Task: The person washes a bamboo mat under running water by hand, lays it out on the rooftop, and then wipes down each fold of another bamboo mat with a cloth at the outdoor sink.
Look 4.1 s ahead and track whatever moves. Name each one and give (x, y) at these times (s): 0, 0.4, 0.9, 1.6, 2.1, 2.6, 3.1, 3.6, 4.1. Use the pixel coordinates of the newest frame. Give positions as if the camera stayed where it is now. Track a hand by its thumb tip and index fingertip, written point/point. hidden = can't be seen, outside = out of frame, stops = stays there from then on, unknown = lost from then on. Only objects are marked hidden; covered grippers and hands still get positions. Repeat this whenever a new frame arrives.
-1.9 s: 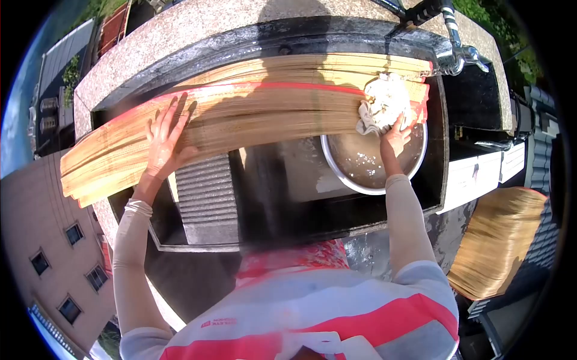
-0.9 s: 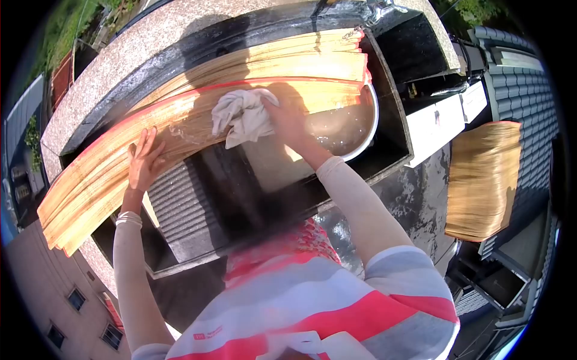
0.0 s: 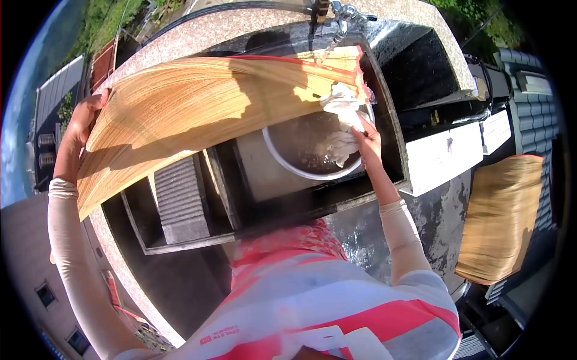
bamboo mat with red trim: (216, 106) (212, 127) (221, 104) (228, 105) (234, 105) (239, 74) (238, 133) (240, 132) (239, 137)
white cloth: (344, 117) (207, 98) (279, 94) (276, 95) (280, 92) (331, 145) (371, 126) (259, 130) (331, 118)
left hand: (106, 90)/(117, 99) (150, 107)/(145, 114) (140, 79)/(134, 82) (207, 92)/(205, 82) (206, 76)/(196, 75) (199, 27)/(205, 10) (259, 191)/(269, 174) (256, 198)/(261, 188) (242, 201)/(242, 189)
right hand: (351, 130)/(353, 115) (195, 129)/(184, 117) (302, 105)/(299, 100) (255, 108)/(257, 98) (301, 90)/(301, 75) (346, 146)/(347, 140) (373, 132)/(376, 121) (261, 158)/(254, 153) (355, 129)/(345, 122)

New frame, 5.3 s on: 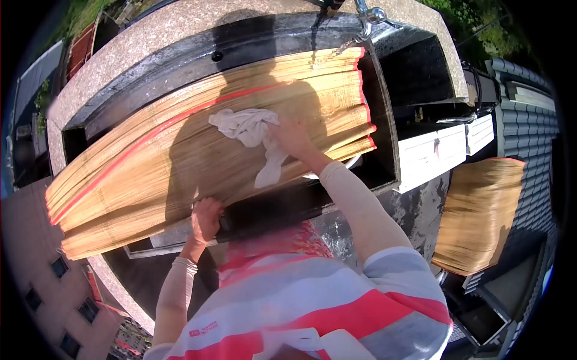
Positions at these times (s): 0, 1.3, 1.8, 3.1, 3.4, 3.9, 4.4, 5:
bamboo mat with red trim: (216, 144) (187, 118) (208, 128) (227, 118) (213, 125) (220, 143) (201, 167) (205, 171)
white cloth: (252, 133) (205, 123) (232, 102) hidden (335, 126) (265, 135) (312, 124) (187, 141)
left hand: (220, 211)/(220, 208) (194, 170)/(178, 147) (191, 169)/(179, 149) (241, 156)/(244, 137) (243, 149)/(243, 133) (240, 192)/(242, 175) (259, 217)/(255, 200) (213, 198)/(195, 177)
right hand: (280, 133)/(270, 124) (206, 146)/(186, 135) (260, 100)/(251, 87) (307, 116)/(315, 104) (330, 128)/(332, 111) (284, 155)/(269, 146) (309, 131)/(305, 115) (201, 145)/(186, 137)

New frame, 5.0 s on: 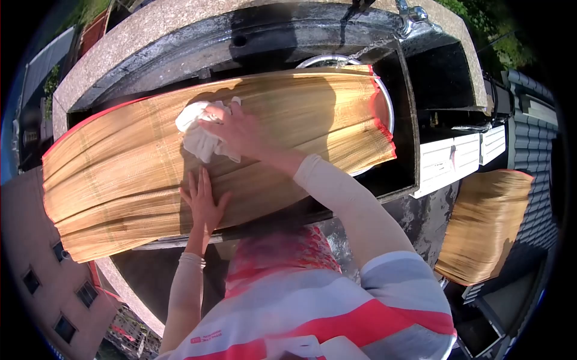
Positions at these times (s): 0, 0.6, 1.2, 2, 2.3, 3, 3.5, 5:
bamboo mat with red trim: (221, 162) (232, 139) (218, 180) (220, 180) (216, 186) (211, 167) (204, 173) (213, 155)
white cloth: (204, 129) (342, 106) (346, 130) (298, 123) (309, 111) (348, 154) (349, 165) (330, 95)
left hand: (228, 192)/(210, 169) (265, 121)/(267, 106) (289, 192)/(292, 182) (163, 153)/(159, 147) (160, 161)/(160, 157) (154, 132)/(152, 122) (114, 116)/(112, 128) (157, 174)/(151, 176)
right hand: (219, 134)/(204, 124) (356, 122)/(355, 99) (360, 137)/(357, 115) (327, 135)/(311, 119) (330, 112)/(327, 91) (364, 161)/(365, 140) (367, 175)/(372, 156) (332, 105)/(335, 87)

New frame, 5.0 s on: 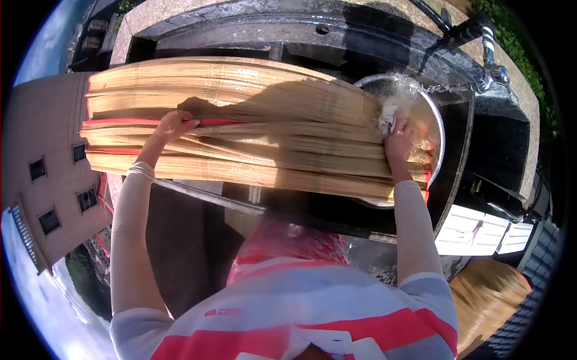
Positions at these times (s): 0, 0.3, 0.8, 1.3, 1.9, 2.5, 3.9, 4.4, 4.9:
bamboo mat with red trim: (257, 126) (229, 126) (188, 136) (219, 130) (240, 127) (211, 131) (264, 127) (272, 130) (276, 123)
white cloth: (390, 117) (389, 112) (154, 167) (234, 132) (399, 121) (396, 117) (415, 132) (410, 136) (281, 137)
left hand: (197, 121)/(191, 121) (176, 111)/(173, 111) (168, 141)/(171, 140) (198, 150)/(200, 146) (186, 146)/(186, 146) (178, 158)/(181, 151) (235, 144)/(230, 142) (248, 146)/(245, 139) (252, 161)/(254, 158)
right hand: (389, 128)/(398, 112) (391, 127)/(395, 109) (175, 184)/(154, 166) (256, 150)/(245, 135) (407, 140)/(409, 117) (394, 129)/(400, 113) (412, 152)/(421, 134) (416, 147)/(423, 131) (262, 172)/(256, 156)

